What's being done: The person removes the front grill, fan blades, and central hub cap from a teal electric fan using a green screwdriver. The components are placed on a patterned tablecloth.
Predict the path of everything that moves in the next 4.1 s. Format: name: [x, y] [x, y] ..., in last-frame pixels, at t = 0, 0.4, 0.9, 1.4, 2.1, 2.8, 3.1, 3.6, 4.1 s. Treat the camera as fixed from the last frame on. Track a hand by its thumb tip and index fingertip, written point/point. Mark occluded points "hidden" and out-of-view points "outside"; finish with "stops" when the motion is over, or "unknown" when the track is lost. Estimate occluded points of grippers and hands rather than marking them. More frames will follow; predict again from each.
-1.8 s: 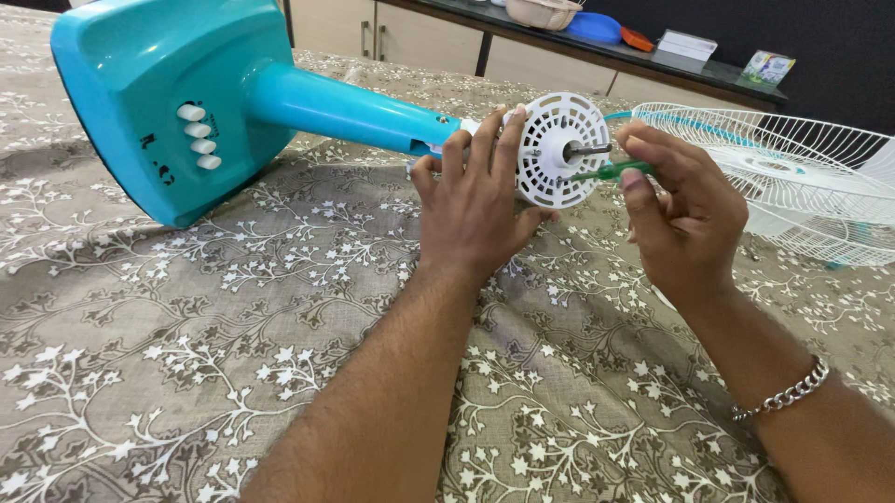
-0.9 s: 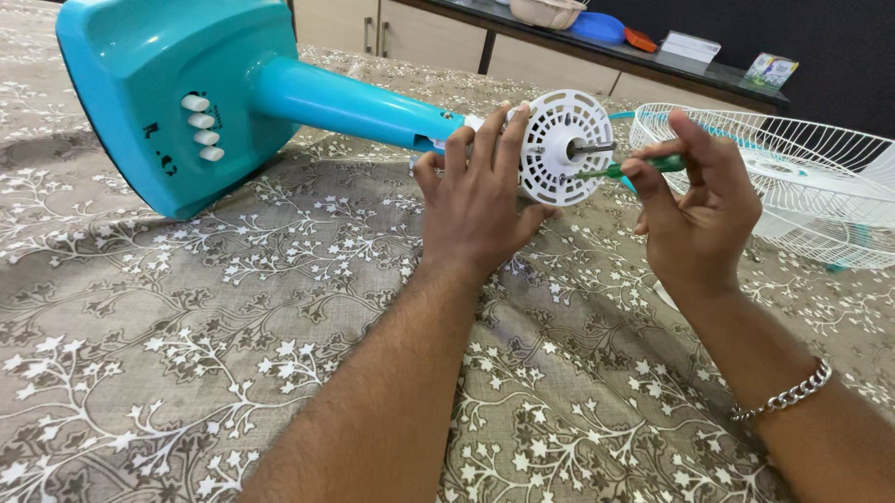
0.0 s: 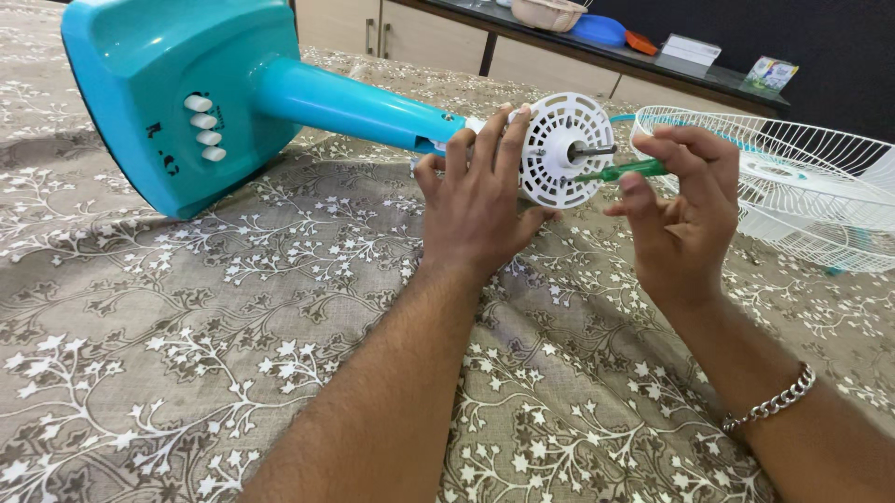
right hand: [625, 179]/[634, 150] [621, 186]/[630, 151] [618, 191]/[627, 164] [614, 194]/[626, 168] [621, 188]/[637, 152] [617, 188]/[624, 169] [620, 184]/[633, 158] [616, 183]/[628, 158] [617, 180]/[628, 152]

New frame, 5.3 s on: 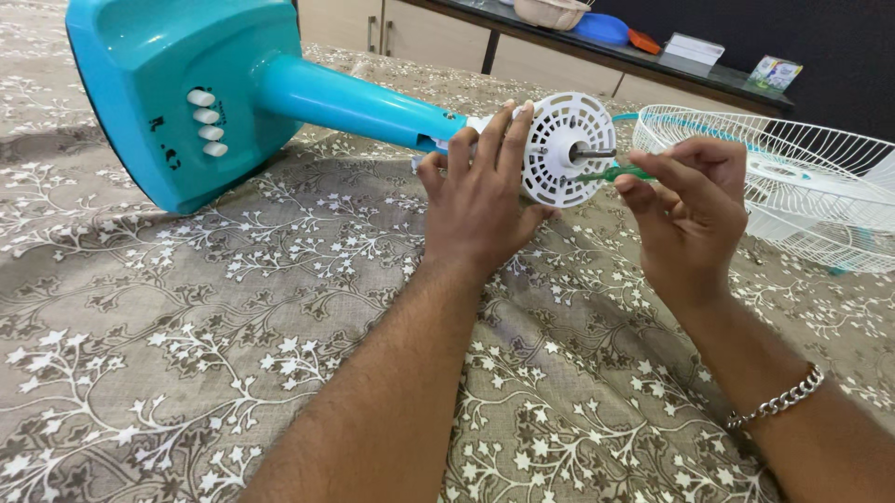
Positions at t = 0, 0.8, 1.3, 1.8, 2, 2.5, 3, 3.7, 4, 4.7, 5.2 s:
green screwdriver: [620, 173] [608, 179] [619, 171] [622, 170] [624, 172] [622, 174] [633, 167] [633, 189] [640, 188] [665, 167] [650, 174]
left hand: [548, 222]/[522, 110] [548, 222]/[523, 111] [548, 224]/[523, 112] [546, 226]/[523, 111] [548, 225]/[523, 110] [546, 222]/[521, 111] [547, 222]/[521, 111] [541, 237]/[540, 117] [545, 224]/[529, 107] [546, 218]/[514, 102] [539, 222]/[514, 107]
right hand: [621, 184]/[632, 163] [614, 187]/[626, 165] [626, 182]/[639, 141] [632, 182]/[644, 144] [629, 182]/[636, 155] [626, 184]/[630, 158] [658, 172]/[665, 143] [599, 176]/[591, 163] [605, 175]/[606, 150] [721, 142]/[683, 160] [641, 173]/[667, 155]

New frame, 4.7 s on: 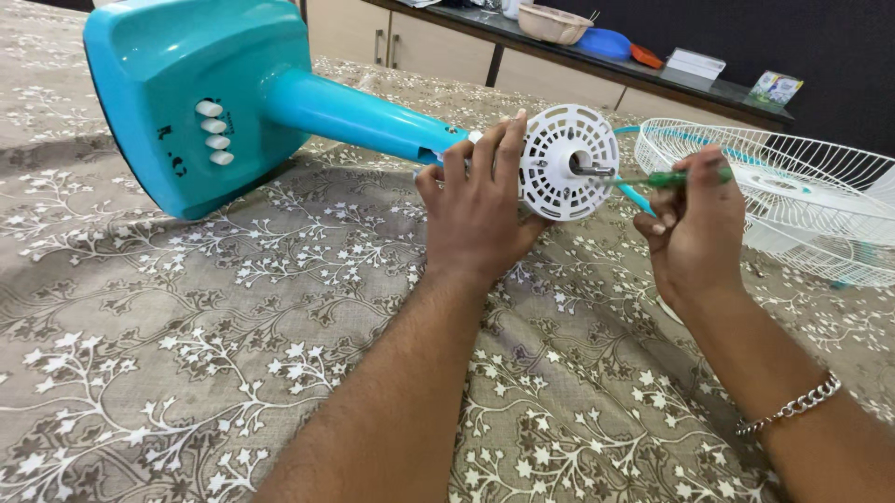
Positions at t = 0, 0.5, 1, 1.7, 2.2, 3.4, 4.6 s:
green screwdriver: [663, 179] [649, 186] [641, 190] [613, 199] [621, 200] [639, 184] [666, 170]
left hand: [547, 228]/[515, 116] [541, 232]/[515, 121] [543, 231]/[516, 118] [546, 233]/[518, 118] [539, 231]/[517, 118] [541, 228]/[516, 118] [545, 244]/[524, 134]
right hand: [718, 155]/[681, 172] [639, 185]/[665, 168] [626, 192]/[658, 178] [600, 208]/[617, 186] [601, 205]/[619, 182] [629, 192]/[642, 173] [708, 152]/[671, 168]

